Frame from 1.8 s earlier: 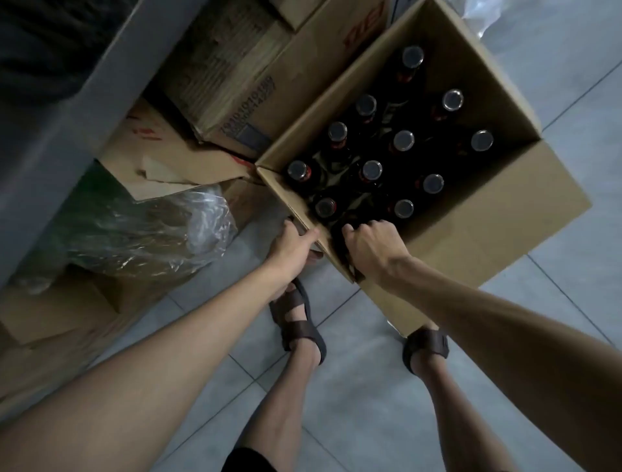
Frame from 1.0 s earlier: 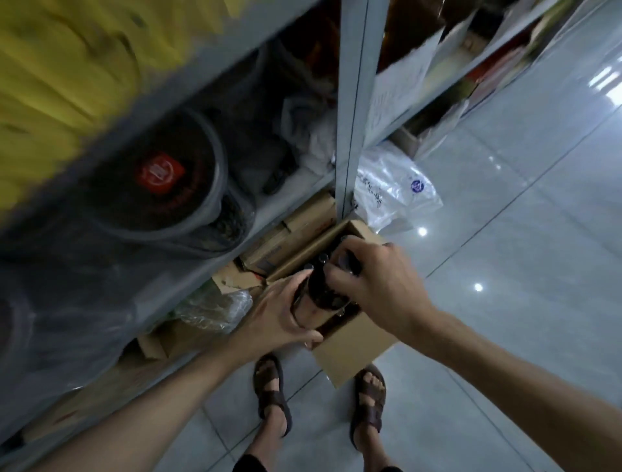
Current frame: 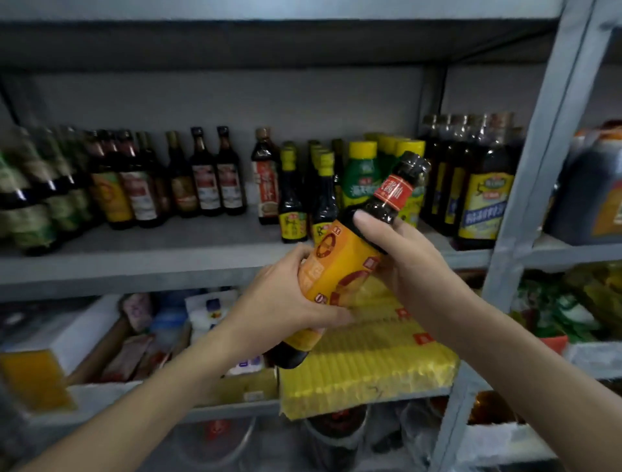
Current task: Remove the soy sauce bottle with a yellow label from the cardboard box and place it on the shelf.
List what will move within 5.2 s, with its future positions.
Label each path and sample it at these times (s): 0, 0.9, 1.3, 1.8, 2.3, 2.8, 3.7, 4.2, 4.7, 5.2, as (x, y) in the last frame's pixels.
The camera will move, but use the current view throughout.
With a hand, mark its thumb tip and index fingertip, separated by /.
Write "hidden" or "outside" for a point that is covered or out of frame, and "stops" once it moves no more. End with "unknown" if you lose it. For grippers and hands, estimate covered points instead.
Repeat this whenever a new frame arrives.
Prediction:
yellow-label soy sauce bottle: (342, 261) (127, 196) (112, 188) (111, 192) (117, 197) (123, 197) (121, 195) stops
left hand: (354, 317)/(336, 262) (82, 236)/(83, 207) (82, 226)/(76, 197) (88, 225)/(86, 201) (86, 232)/(88, 204) (89, 231)/(91, 197) (84, 225)/(91, 197) (82, 222)/(91, 215) (283, 376)/(282, 380) outside
right hand: (347, 223)/(341, 214) (57, 178)/(79, 179) (54, 207)/(66, 201) (55, 207)/(86, 195) (60, 207)/(102, 200) (89, 216)/(113, 199) (89, 214)/(113, 194) (116, 233)/(115, 223) (309, 404)/(298, 397) outside

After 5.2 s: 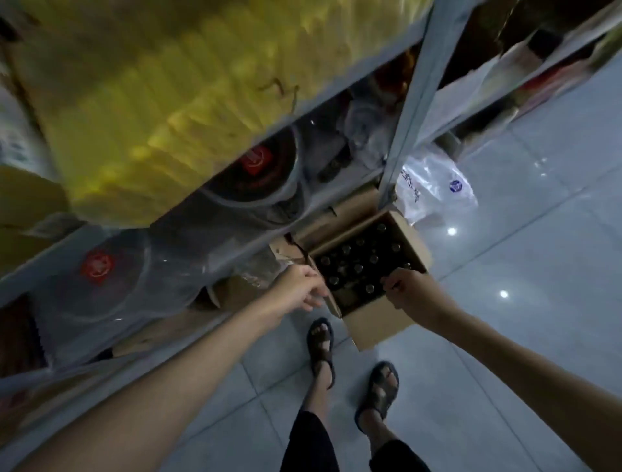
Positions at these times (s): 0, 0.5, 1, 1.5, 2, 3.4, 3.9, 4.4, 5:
yellow-label soy sauce bottle: (333, 281) (335, 279) (335, 279) (365, 277) (520, 261) hidden hidden hidden hidden
left hand: (319, 282)/(320, 287) (326, 283)/(318, 285) (328, 284)/(326, 289) (369, 303)/(349, 262) (487, 318)/(423, 237) unknown
right hand: (389, 293)/(383, 293) (337, 284)/(336, 273) (337, 279)/(335, 274) (368, 262)/(375, 259) unknown

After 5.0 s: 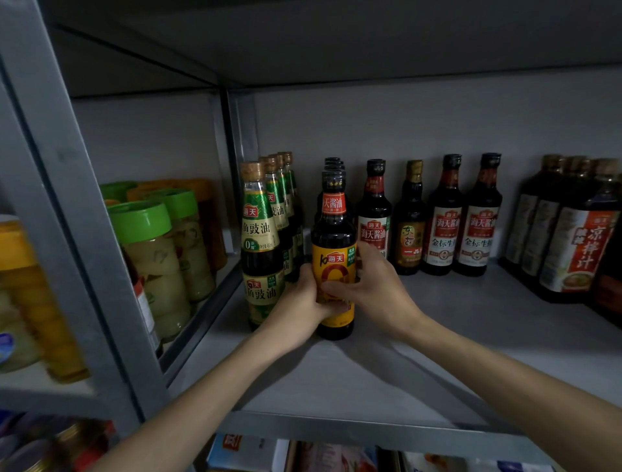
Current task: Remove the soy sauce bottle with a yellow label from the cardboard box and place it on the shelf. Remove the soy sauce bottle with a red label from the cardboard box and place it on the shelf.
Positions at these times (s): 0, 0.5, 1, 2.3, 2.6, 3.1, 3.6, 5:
left hand: (350, 302)/(327, 267) (347, 300)/(326, 268) (345, 304)/(320, 272) outside outside outside outside unknown
right hand: (319, 288)/(335, 251) (319, 288)/(337, 247) (321, 287)/(341, 243) outside outside outside outside unknown

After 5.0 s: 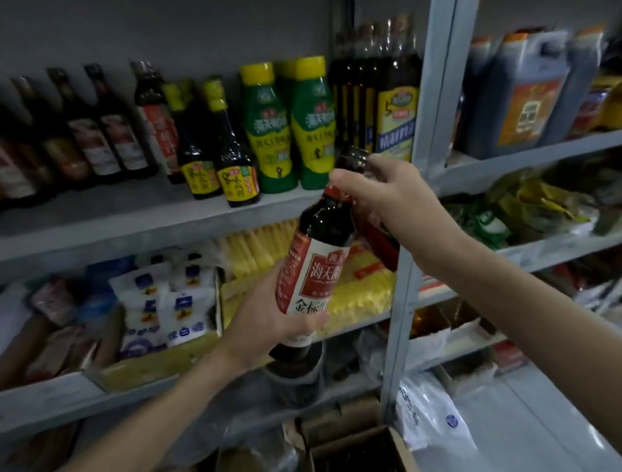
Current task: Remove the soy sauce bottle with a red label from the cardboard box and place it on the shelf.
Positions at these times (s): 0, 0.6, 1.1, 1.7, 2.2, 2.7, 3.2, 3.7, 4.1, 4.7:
red-label soy sauce bottle: (316, 258) (104, 220) outside outside (41, 140) (50, 145) (58, 145) (61, 145) (63, 145) (49, 143)
left hand: (331, 320)/(317, 268) (116, 273)/(93, 227) outside outside/(7, 187) (27, 236)/(46, 207) (24, 238)/(46, 210) (25, 239)/(45, 214) stops
right hand: (328, 172)/(334, 188) (68, 228)/(85, 224) outside outside (26, 167)/(37, 147) (33, 172)/(54, 149) (50, 187)/(65, 161) (54, 187)/(68, 164) (54, 187)/(71, 163) (45, 191)/(63, 165)

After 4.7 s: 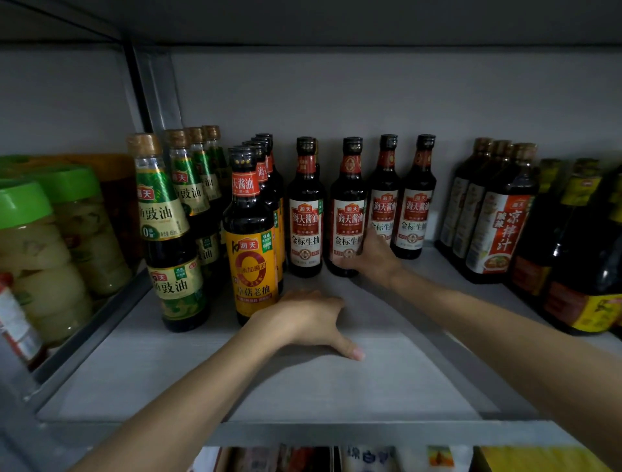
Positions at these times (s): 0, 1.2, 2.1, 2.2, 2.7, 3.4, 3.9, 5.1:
red-label soy sauce bottle: hidden hidden outside outside outside outside outside (511, 318)
left hand: (368, 355)/(346, 307) outside outside outside outside outside outside (554, 426)/(496, 310)
right hand: (336, 268)/(350, 237) outside outside outside outside outside unknown

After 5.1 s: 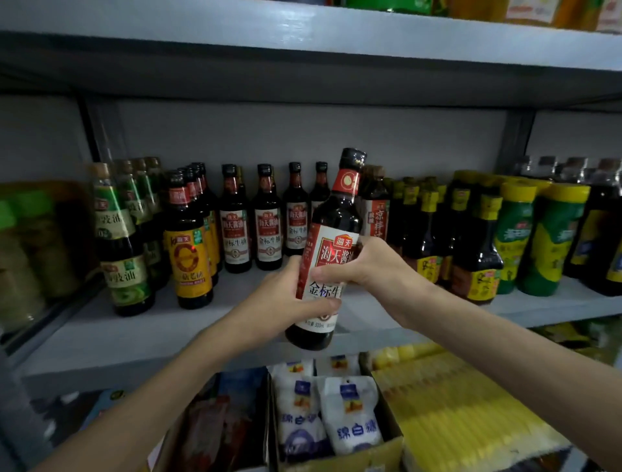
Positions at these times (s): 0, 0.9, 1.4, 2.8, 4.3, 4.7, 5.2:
red-label soy sauce bottle: (328, 255) (308, 223) (306, 223) (298, 219) hidden hidden hidden
left hand: (343, 302)/(330, 256) (296, 302)/(286, 278) (298, 304)/(290, 277) (298, 305)/(289, 281) outside outside outside
right hand: (316, 281)/(316, 267) (291, 243)/(303, 222) (298, 257)/(302, 233) (290, 251)/(299, 231) outside outside outside

